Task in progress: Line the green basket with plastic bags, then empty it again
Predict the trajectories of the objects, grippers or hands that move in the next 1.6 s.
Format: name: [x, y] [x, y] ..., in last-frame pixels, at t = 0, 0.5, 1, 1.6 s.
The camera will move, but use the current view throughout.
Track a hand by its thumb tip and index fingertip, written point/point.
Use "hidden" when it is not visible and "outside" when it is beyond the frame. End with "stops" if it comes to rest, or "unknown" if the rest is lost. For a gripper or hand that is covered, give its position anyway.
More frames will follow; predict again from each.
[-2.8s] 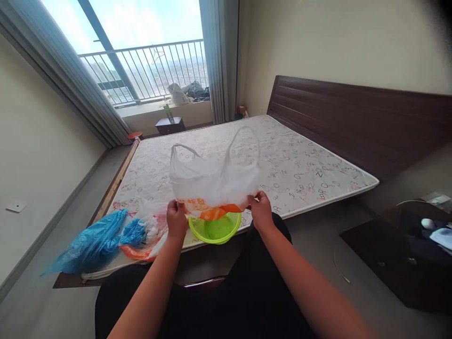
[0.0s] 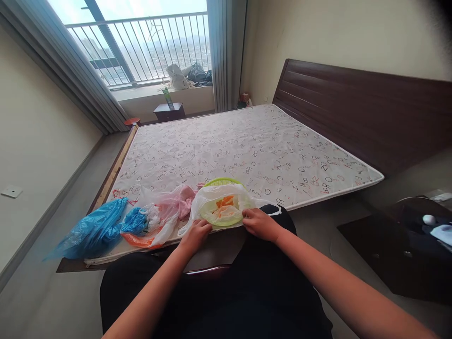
green plastic basket: [223, 203] [223, 203] [219, 212] [213, 218]
white plastic bag with orange print: [222, 206] [224, 200] [217, 209] [212, 220]
right hand: [245, 224]/[245, 228] [244, 204]/[246, 192] unknown

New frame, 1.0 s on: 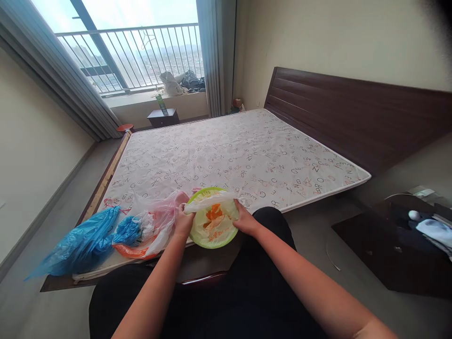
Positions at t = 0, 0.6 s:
green plastic basket: [213, 218] [203, 225]
white plastic bag with orange print: [213, 214] [208, 226]

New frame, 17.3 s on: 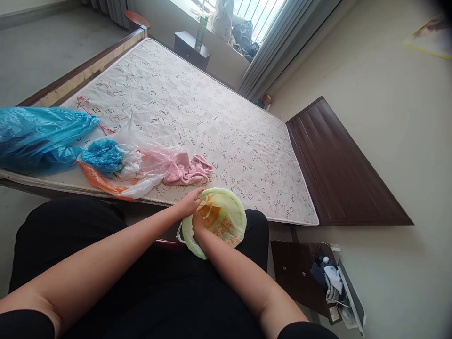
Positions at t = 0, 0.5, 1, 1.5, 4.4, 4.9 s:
green plastic basket: [215, 223] [218, 219] [217, 218] [220, 215] stops

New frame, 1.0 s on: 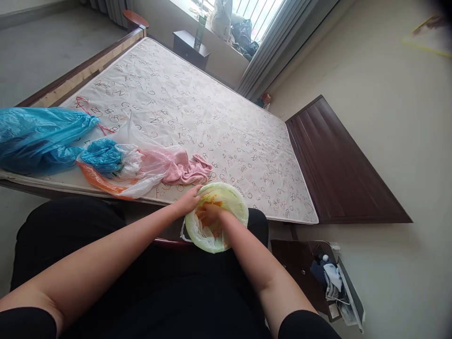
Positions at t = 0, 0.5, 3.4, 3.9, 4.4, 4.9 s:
green plastic basket: [217, 218] [220, 215] [220, 215] [220, 214] [218, 204] [218, 192]
white plastic bag with orange print: [217, 218] [218, 216] [219, 216] [219, 215] [218, 205] [218, 192]
left hand: [201, 197]/[208, 190] [201, 198]/[207, 189] [202, 199]/[208, 190] [206, 198]/[207, 191] [200, 197]/[201, 191] [195, 191]/[195, 189]

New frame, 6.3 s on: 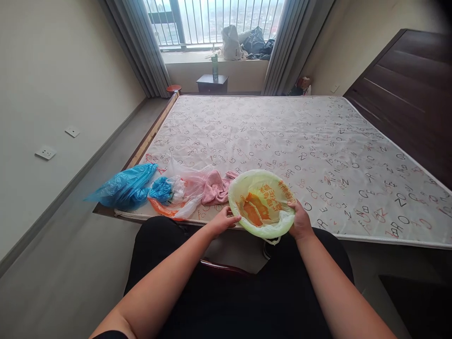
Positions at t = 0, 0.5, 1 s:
left hand: [243, 216]/[238, 210] [241, 216]/[239, 209] [184, 177]/[183, 170]

